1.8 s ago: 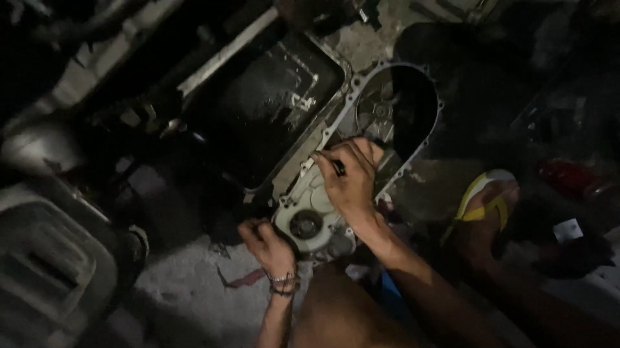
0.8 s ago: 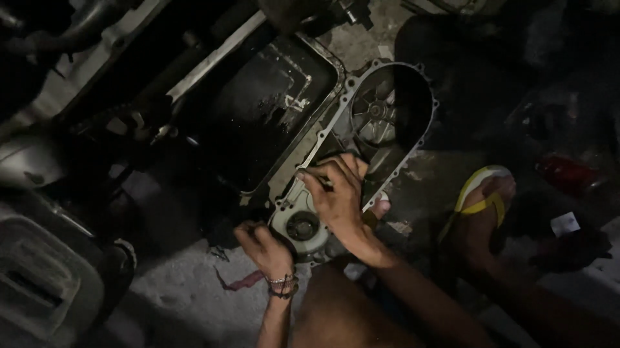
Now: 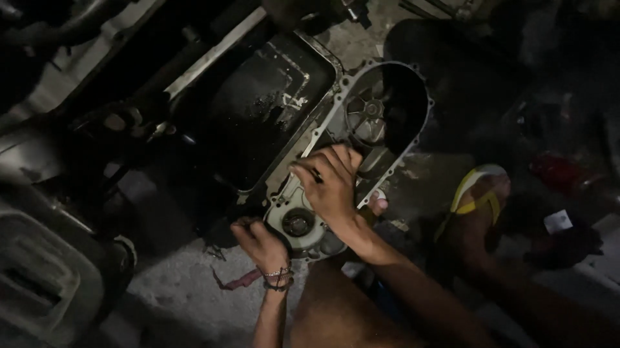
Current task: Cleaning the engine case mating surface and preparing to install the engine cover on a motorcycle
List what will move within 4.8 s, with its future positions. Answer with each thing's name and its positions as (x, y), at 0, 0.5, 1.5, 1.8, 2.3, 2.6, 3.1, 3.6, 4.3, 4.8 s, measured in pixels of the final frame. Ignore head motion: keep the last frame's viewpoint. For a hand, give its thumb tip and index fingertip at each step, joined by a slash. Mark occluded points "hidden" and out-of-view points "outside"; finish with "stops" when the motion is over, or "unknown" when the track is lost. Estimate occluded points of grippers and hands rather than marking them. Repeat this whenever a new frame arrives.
small yellow sandpaper piece: (297, 166) (296, 166) (309, 160) (306, 164) (302, 163) (307, 161) (316, 159) (304, 161) (303, 162) hidden
right hand: (291, 162)/(298, 166) (298, 158)/(305, 162) (310, 161)/(314, 157) (300, 166)/(301, 163) (296, 165)/(296, 161) (292, 163)/(293, 159) (309, 160)/(313, 153) (297, 163)/(297, 158) (295, 168)/(297, 152) (313, 152)/(309, 148)

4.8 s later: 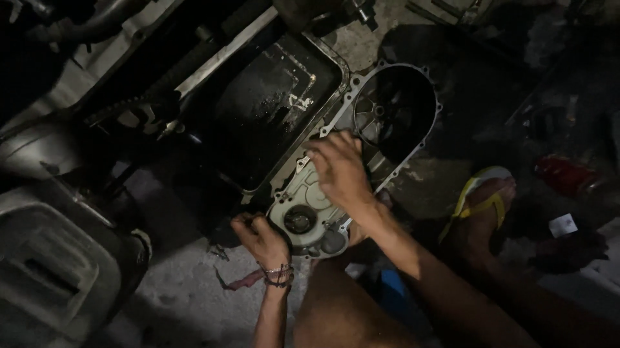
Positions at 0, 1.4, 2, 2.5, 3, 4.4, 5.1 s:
small yellow sandpaper piece: hidden (317, 162) (307, 169) (304, 171) (306, 174) (310, 168) (318, 172)
right hand: (312, 153)/(309, 149) (321, 175)/(314, 155) (313, 174)/(303, 161) (308, 172)/(301, 161) (309, 174)/(307, 166) (318, 169)/(308, 157) (303, 183)/(303, 167)

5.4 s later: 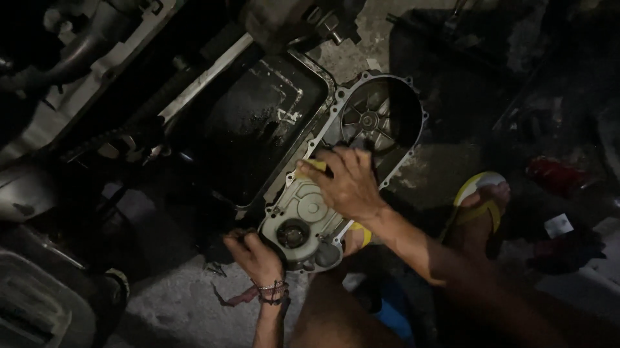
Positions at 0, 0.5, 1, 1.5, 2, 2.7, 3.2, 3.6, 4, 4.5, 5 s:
small yellow sandpaper piece: (312, 167) (321, 148) (320, 148) (316, 152) (311, 153) (313, 158) (310, 159) (331, 155) (346, 93) (338, 102) (333, 105)
left hand: (249, 236)/(248, 231) (247, 234)/(245, 227) (249, 234)/(249, 229) (248, 232)/(250, 230) (248, 231)/(250, 229) (251, 231)/(250, 225) (251, 231)/(250, 227) (248, 233)/(241, 220) (249, 230)/(249, 224) (254, 231)/(255, 227) (253, 218)/(240, 221)
right hand: (318, 172)/(298, 162) (314, 151)/(302, 139) (315, 157)/(304, 150) (308, 162)/(299, 154) (311, 163)/(297, 156) (316, 162)/(303, 158) (322, 165)/(301, 157) (334, 158)/(328, 148) (352, 108)/(354, 92) (335, 109)/(323, 99) (324, 120)/(314, 99)

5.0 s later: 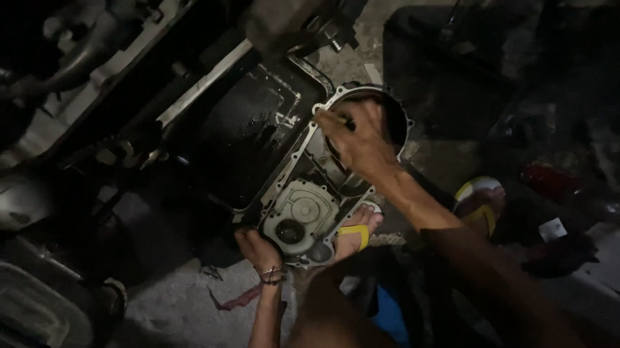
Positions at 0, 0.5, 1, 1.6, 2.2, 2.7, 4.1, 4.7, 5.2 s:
small yellow sandpaper piece: (331, 116) (314, 110) (303, 128) (319, 105) (347, 80) (338, 99) hidden (314, 121) (315, 120)
left hand: (252, 226)/(240, 229) (263, 216)/(262, 223) (260, 220)/(268, 225) (262, 219)/(272, 228) (263, 222)/(266, 224) (263, 218)/(265, 223) (263, 221)/(250, 225) stops
right hand: (322, 131)/(313, 110) (321, 122)/(305, 97) (312, 138)/(288, 133) (326, 120)/(304, 107) (344, 88)/(341, 73) (318, 104)/(328, 99) (309, 105)/(313, 107) (306, 125)/(322, 127) (321, 102)/(328, 79)

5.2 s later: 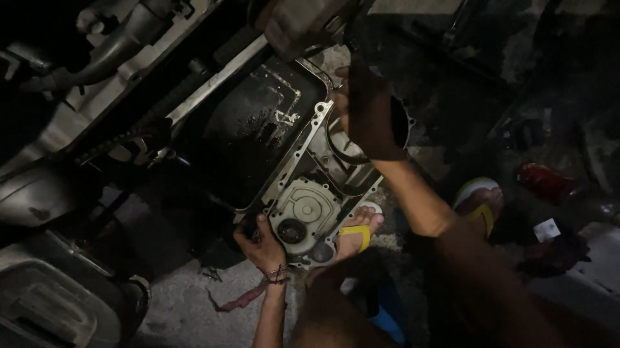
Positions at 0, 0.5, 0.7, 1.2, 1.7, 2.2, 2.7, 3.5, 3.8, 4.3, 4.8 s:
gray metal engine cover: (336, 175) (339, 176) (336, 176) (337, 176) (327, 173) (319, 155) (319, 173) (333, 176) stops
small yellow sandpaper piece: (321, 117) (322, 116) (322, 116) (317, 120) (390, 131) (446, 139) (366, 129) hidden hidden hidden hidden
left hand: (261, 214)/(249, 222) (262, 218)/(246, 221) (261, 217)/(248, 220) (261, 216)/(245, 223) (243, 218)/(238, 221) (242, 211)/(238, 203) (247, 231)/(244, 223) (254, 233)/(249, 222) stops
right hand: (329, 99)/(336, 77) (329, 102)/(341, 94) (314, 119)/(332, 120) (318, 117)/(318, 119) (376, 112)/(393, 94) (458, 132)/(460, 132) (365, 131)/(376, 128) (334, 103)/(349, 92) (348, 102)/(357, 93) (345, 96)/(358, 89) (331, 98)/(347, 90)

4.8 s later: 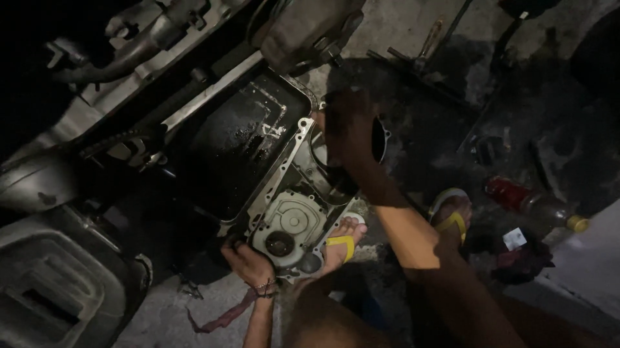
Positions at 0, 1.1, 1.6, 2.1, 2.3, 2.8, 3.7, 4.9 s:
gray metal engine cover: (316, 190) (320, 192) (321, 187) (314, 189) (306, 185) (303, 192) (307, 196) (310, 197)
small yellow sandpaper piece: hidden hidden hidden hidden (446, 140) (389, 115) (397, 112) (410, 111)
left hand: (239, 246)/(237, 239) (241, 249)/(237, 240) (243, 248)/(234, 237) (238, 247)/(232, 238) (234, 245)/(232, 239) (238, 245)/(236, 243) (236, 246)/(234, 244) (246, 236)/(235, 240)
right hand: (315, 116)/(329, 109) (306, 126)/(325, 108) (323, 114)/(334, 105) (448, 82)/(457, 81) (453, 130)/(452, 133) (388, 119)/(391, 109) (386, 126)/(390, 122) (399, 120)/(396, 114)

